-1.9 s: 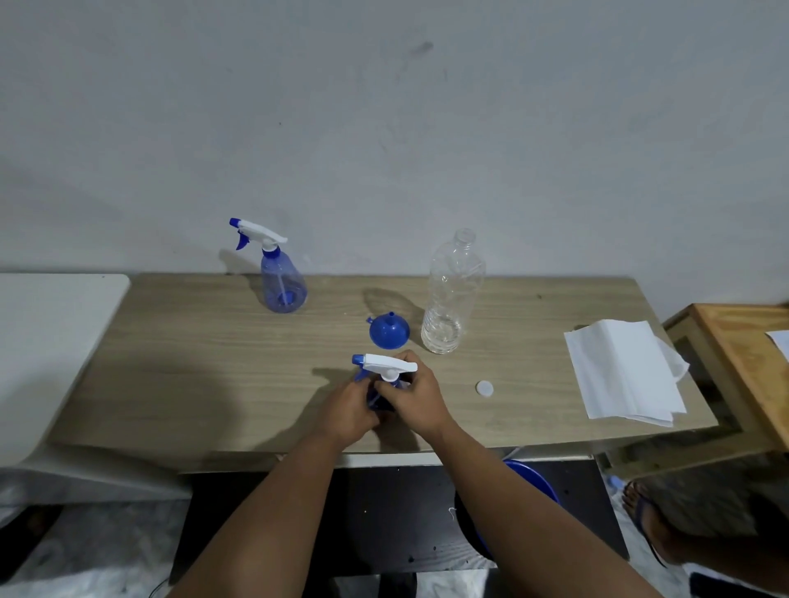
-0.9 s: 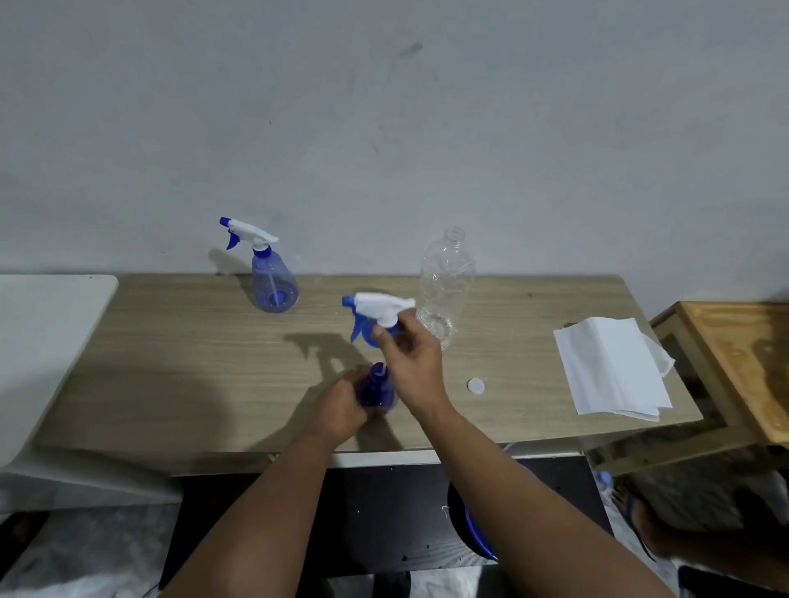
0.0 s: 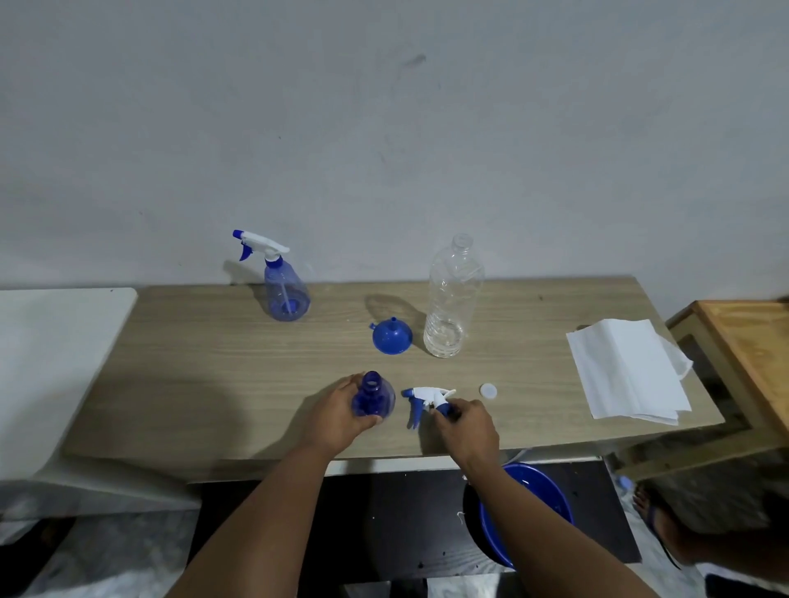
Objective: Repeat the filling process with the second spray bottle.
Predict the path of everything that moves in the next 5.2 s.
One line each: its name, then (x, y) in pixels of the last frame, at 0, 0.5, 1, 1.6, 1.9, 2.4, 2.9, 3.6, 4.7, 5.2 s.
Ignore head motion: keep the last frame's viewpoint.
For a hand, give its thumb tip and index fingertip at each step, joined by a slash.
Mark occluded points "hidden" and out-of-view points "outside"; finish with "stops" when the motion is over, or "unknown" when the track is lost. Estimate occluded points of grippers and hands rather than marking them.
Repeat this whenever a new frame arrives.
blue spray bottle body: (374, 398) (368, 387) (367, 394) (354, 405) (365, 397) (378, 389) (378, 387) (376, 396) stops
blue funnel: (392, 335) (382, 330) (374, 344) (371, 331) (388, 333) (375, 340) (381, 350) stops
large clear plastic bottle: (452, 298) (452, 298) (452, 298) (452, 298) (452, 298) (452, 298) (452, 298) (459, 301) (481, 410) (479, 407)
left hand: (381, 422)/(371, 383) (375, 411)/(367, 375) (361, 403)/(353, 369) (362, 431)/(356, 393) (371, 423)/(365, 391) (384, 411)/(378, 387) (384, 405)/(379, 378) (392, 394)/(359, 329) (394, 386)/(375, 338) (392, 385)/(374, 337)
right hand: (432, 410)/(440, 411) (379, 327)/(383, 312) (385, 351)/(391, 327) (354, 327)/(376, 320) (375, 329)/(388, 316) (368, 367)/(395, 329) (401, 355)/(420, 333) (438, 288)/(482, 265) (424, 397)/(426, 349) (429, 405)/(434, 354)

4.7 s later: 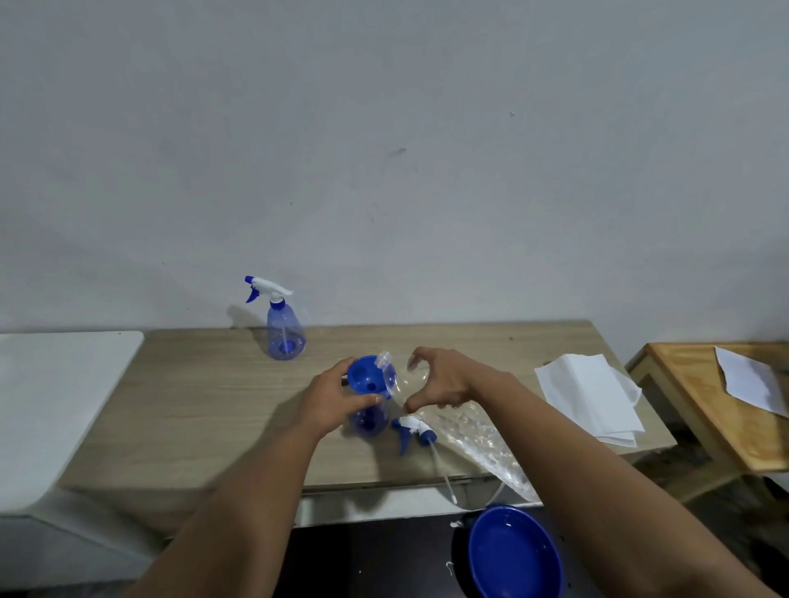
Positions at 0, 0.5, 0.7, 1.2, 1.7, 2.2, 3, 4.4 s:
large clear plastic bottle: (459, 423) (457, 421) (457, 420) (456, 420) (458, 403) (443, 324) (437, 327) (437, 327)
left hand: (383, 403)/(366, 364) (382, 403)/(365, 363) (382, 404)/(367, 364) (382, 406)/(364, 365) (385, 403)/(369, 367) (384, 402)/(367, 364) (381, 409)/(350, 355) (366, 408)/(369, 406)
right hand: (409, 409)/(411, 371) (414, 417)/(417, 377) (413, 418)/(417, 372) (412, 420)/(419, 369) (410, 381)/(424, 341) (424, 307)/(457, 279) (433, 356)/(466, 330) (380, 387)/(382, 350)

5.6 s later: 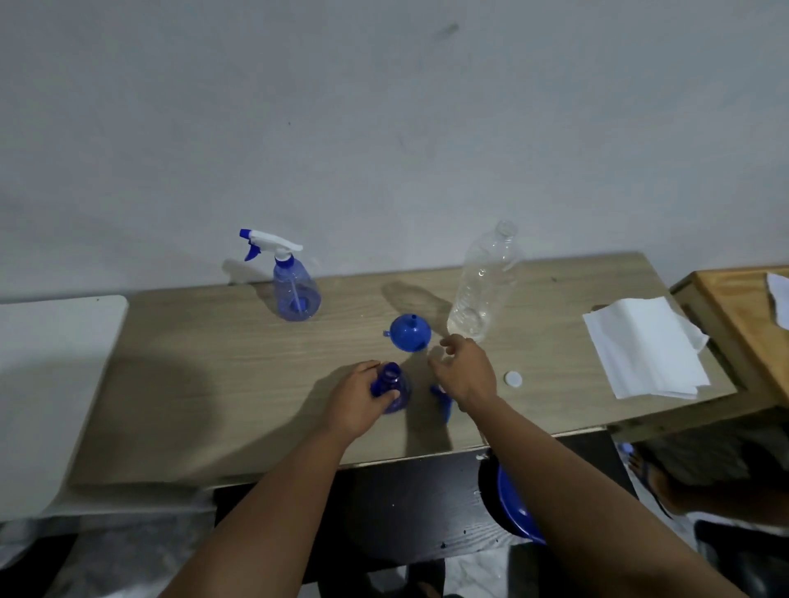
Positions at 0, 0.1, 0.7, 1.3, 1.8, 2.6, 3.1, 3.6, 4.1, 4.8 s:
blue spray bottle body: (391, 390) (392, 390) (400, 402) (407, 400) (409, 410) (407, 412) stops
white and blue spray trigger head: (441, 395) (448, 390) (450, 329) (410, 327) (405, 370) stops
left hand: (394, 396)/(388, 370) (397, 397)/(389, 372) (407, 407)/(400, 387) (413, 406)/(406, 392) (398, 409)/(405, 390) (399, 411)/(405, 386) (411, 406)/(403, 396) (397, 406)/(402, 397) (397, 406)/(403, 392) (389, 410)/(397, 401)
right hand: (431, 356)/(442, 343) (454, 371)/(464, 368) (453, 349)/(467, 366) (415, 349)/(409, 334) (409, 391)/(405, 376) (409, 399)/(408, 375) (413, 402)/(418, 377) (402, 392)/(410, 380) (405, 392)/(399, 380) (402, 396)/(406, 376)

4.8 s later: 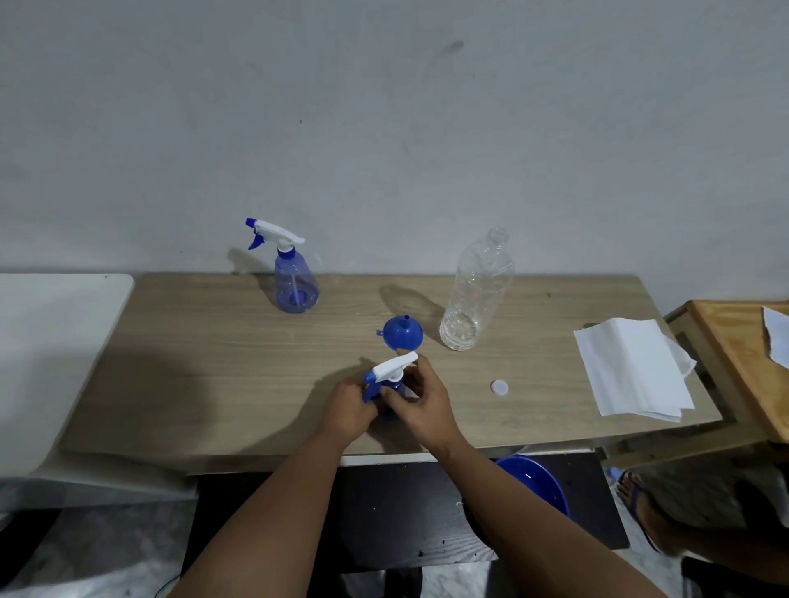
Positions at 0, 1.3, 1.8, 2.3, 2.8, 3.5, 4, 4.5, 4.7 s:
blue spray bottle body: (387, 407) (383, 416) (363, 408) (365, 468) (378, 477) (374, 482) (288, 390) (200, 283) (215, 286)
white and blue spray trigger head: (391, 369) (394, 374) (341, 328) (312, 394) (312, 407) (309, 409) (242, 322) (171, 226) (195, 239)
left hand: (374, 404)/(382, 396) (374, 423)/(378, 396) (302, 409)/(287, 397) (265, 451)/(236, 428) (260, 436)/(227, 411) (250, 440)/(218, 417) (285, 418)/(252, 377) (219, 302)/(205, 276) (211, 288)/(212, 276)
right hand: (386, 390)/(392, 370) (372, 397)/(397, 392) (335, 360)/(311, 348) (308, 422)/(317, 428) (305, 429)/(322, 438) (296, 434)/(314, 437) (235, 351)/(234, 342) (174, 265)/(185, 252) (194, 268)/(203, 263)

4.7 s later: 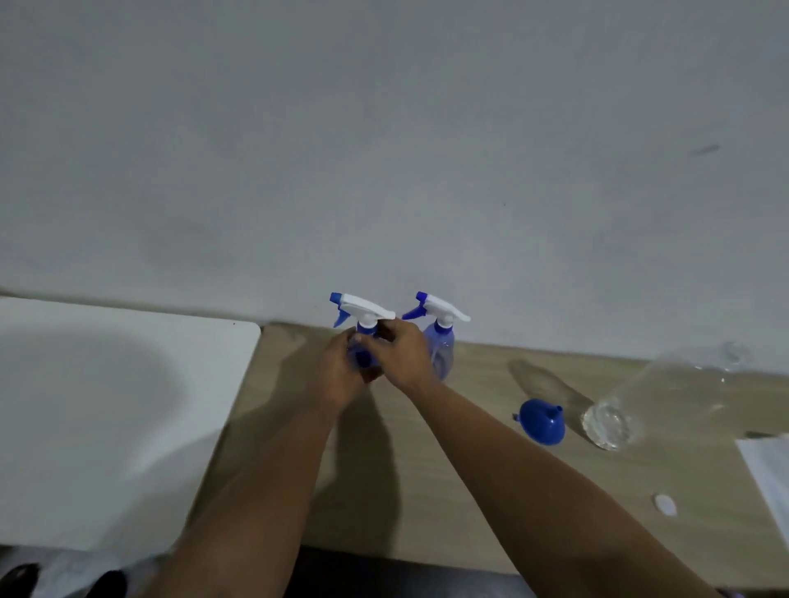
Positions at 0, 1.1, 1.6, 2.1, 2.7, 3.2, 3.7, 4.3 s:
large clear plastic bottle: (666, 396) (666, 396) (667, 398) (683, 403) (682, 403) (697, 406) (707, 410) (689, 403)
white bottle cap: (666, 504) hidden hidden (779, 325) (753, 355) (753, 351) (753, 360) (735, 353)
left hand: (366, 358)/(366, 344) (651, 454)/(604, 376) (740, 431)/(668, 352) (745, 419)/(706, 355) (750, 421)/(694, 357) (762, 420)/(700, 355) (769, 424)/(699, 359) (623, 456)/(564, 379)
right hand: (360, 338)/(365, 331) (660, 499)/(661, 485) (679, 517)/(660, 505) (774, 334)/(765, 317) (712, 358)/(739, 351) (726, 356)/(716, 338) (718, 361)/(715, 345) (668, 406)/(704, 364)

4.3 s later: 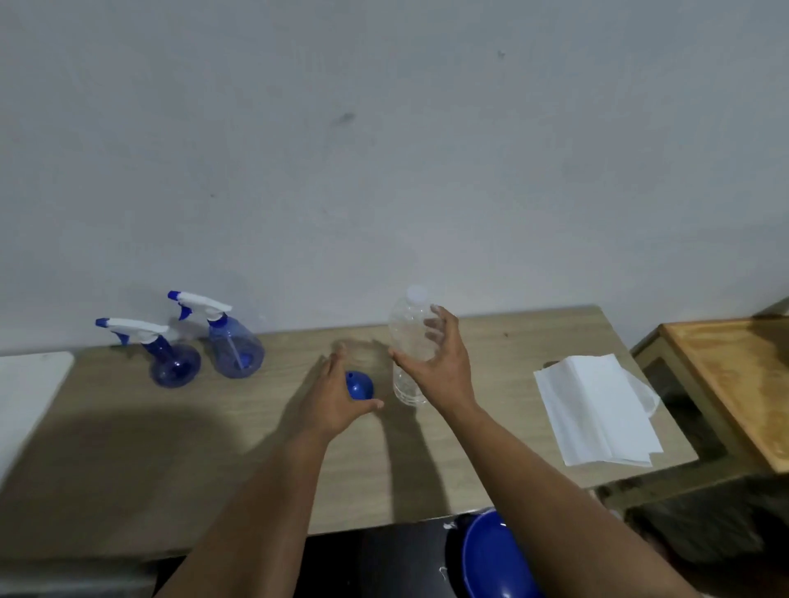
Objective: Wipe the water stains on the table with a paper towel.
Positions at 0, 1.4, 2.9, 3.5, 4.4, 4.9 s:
blue funnel: (357, 386) (345, 332) (370, 343) stops
large clear plastic bottle: (414, 345) (378, 285) (399, 299) stops
white bottle cap: (417, 293) (378, 238) stops
white paper towel sheet: (597, 409) (597, 409) (597, 409) (598, 398) (676, 384) (632, 354)
left hand: (384, 406)/(340, 346) (355, 356)/(338, 323) (572, 429)/(554, 402) (568, 386)/(544, 365) (683, 343)/(694, 337) (626, 315)/(634, 310)
right hand: (390, 352)/(429, 308) (359, 314)/(392, 289) (619, 387)/(625, 370) (636, 399)/(634, 389) (705, 364)/(691, 363) (662, 341)/(636, 358)

